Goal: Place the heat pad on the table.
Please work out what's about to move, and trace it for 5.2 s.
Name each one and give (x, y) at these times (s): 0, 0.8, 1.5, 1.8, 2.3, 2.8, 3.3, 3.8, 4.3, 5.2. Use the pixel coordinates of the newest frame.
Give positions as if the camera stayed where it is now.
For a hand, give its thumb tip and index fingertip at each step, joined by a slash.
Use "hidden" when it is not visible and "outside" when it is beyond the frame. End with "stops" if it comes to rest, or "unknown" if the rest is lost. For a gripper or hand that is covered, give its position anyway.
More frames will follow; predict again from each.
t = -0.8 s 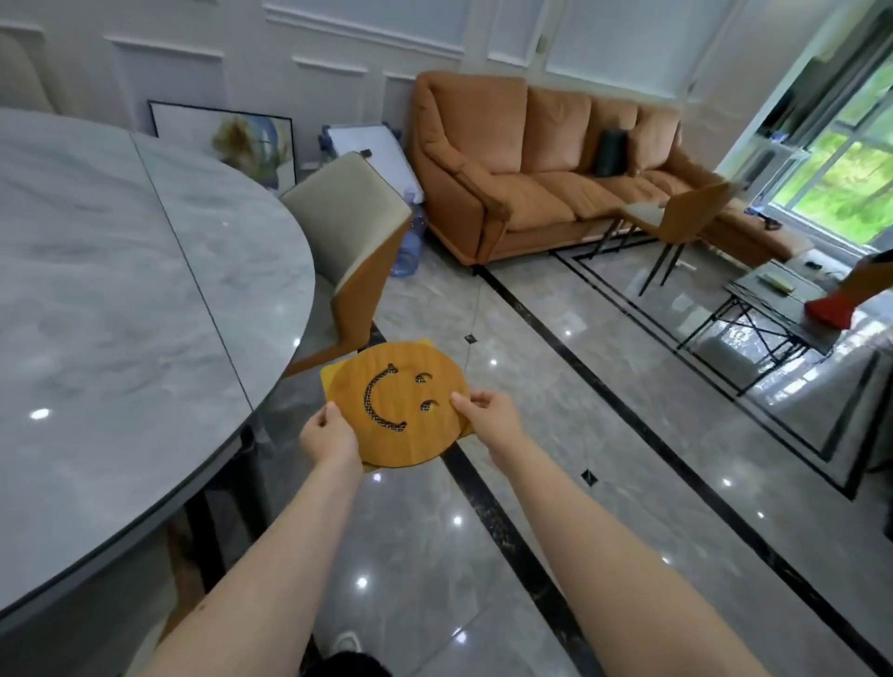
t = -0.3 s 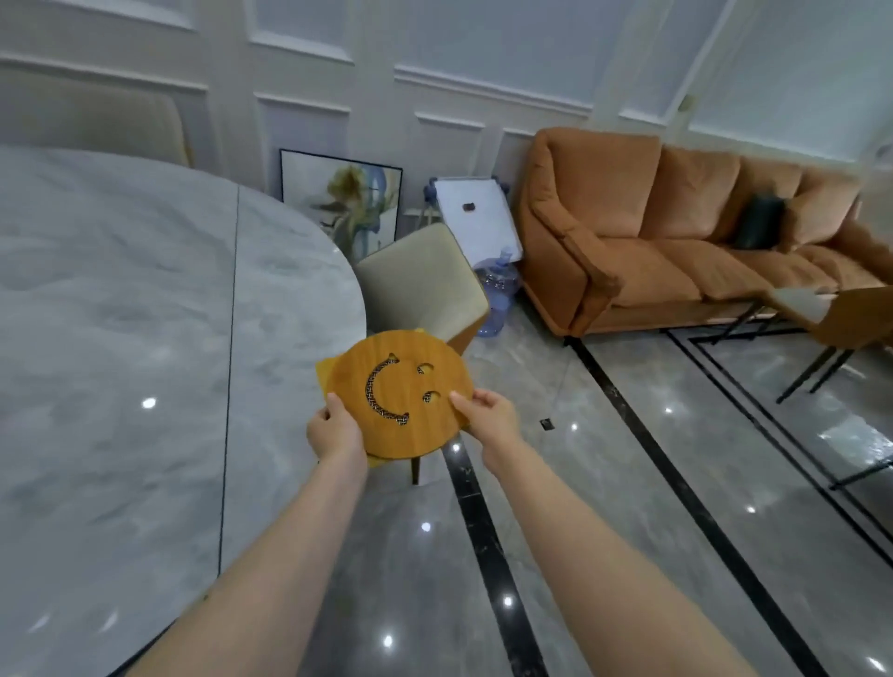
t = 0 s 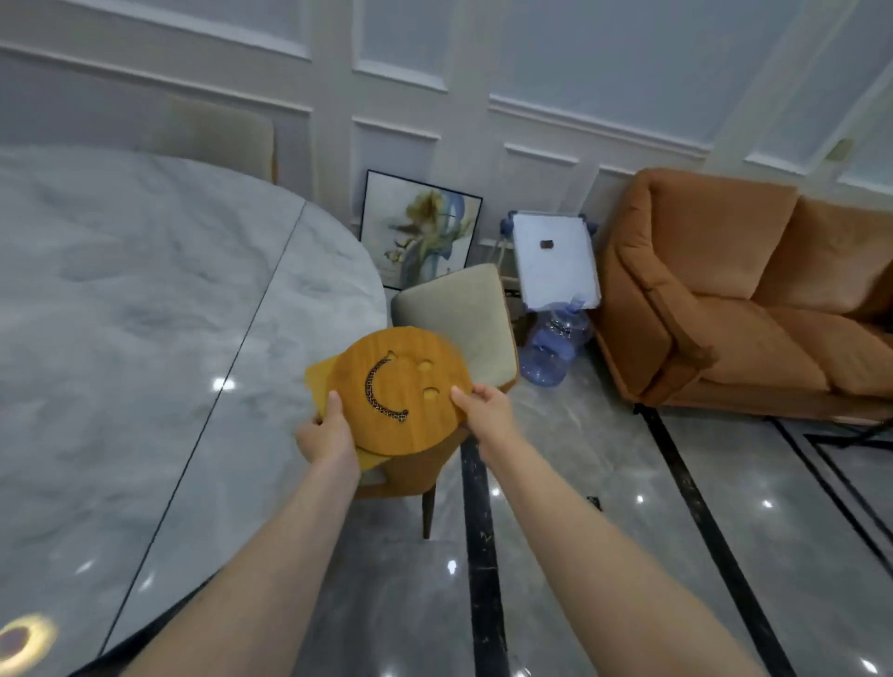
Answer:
round wooden smiley-face heat pad: (400, 391) (376, 271) (344, 300) (329, 314) (332, 305) (327, 307) (345, 284) (362, 263) hidden hidden
square bamboo heat pad with round mesh center: (371, 402) (332, 303) (296, 385) (294, 382) (290, 373) (291, 370) (329, 299) (382, 211) (375, 168) (223, 157)
left hand: (333, 390)/(341, 409) (297, 320)/(312, 326) (304, 418)/(305, 430) (300, 416)/(299, 422) (289, 417)/(310, 395) (289, 415)/(309, 393) (313, 322)/(316, 329) (371, 223)/(372, 228) (362, 175)/(369, 179) (228, 167)/(217, 174)
right hand: (452, 388)/(456, 389) (401, 256)/(396, 260) (310, 287)/(313, 295) (291, 302)/(277, 300) (325, 332)/(284, 324) (316, 334)/(280, 323) (340, 268)/(340, 282) (395, 197)/(389, 200) (389, 157)/(384, 161) (242, 147)/(234, 147)

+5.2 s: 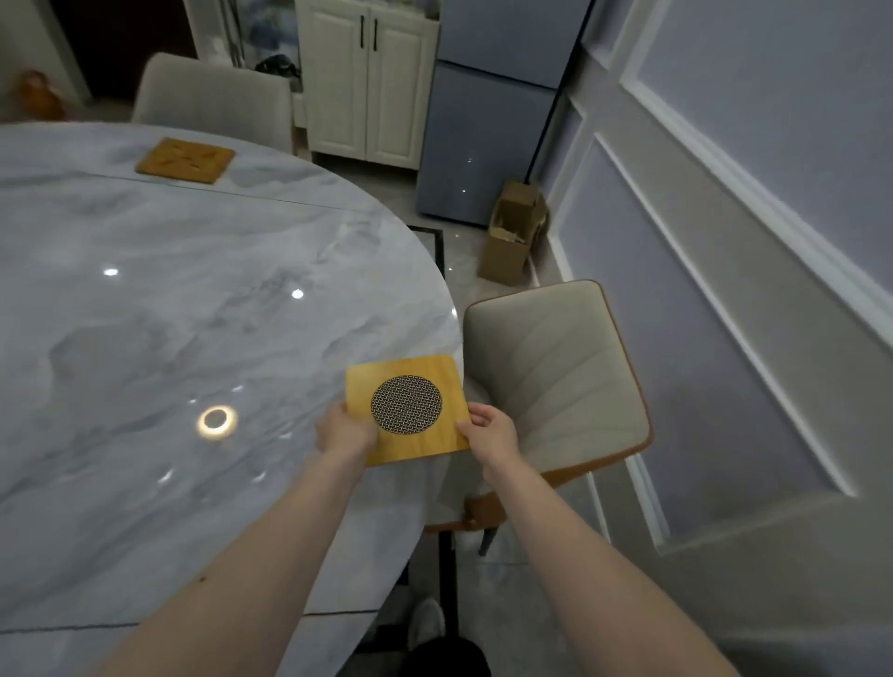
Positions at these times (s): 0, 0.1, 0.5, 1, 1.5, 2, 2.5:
square bamboo heat pad with round mesh center: (406, 406) (396, 384) (375, 351) (363, 355) stops
left hand: (372, 423)/(362, 412) (369, 400)/(359, 393) (368, 359)/(328, 347) (356, 374)/(313, 348) (354, 379)/(315, 351) (352, 382)/(321, 361) (349, 388)/(320, 361)
right hand: (460, 424)/(467, 410) (445, 400)/(451, 390) (406, 369)/(418, 364) (395, 376)/(409, 369) stops

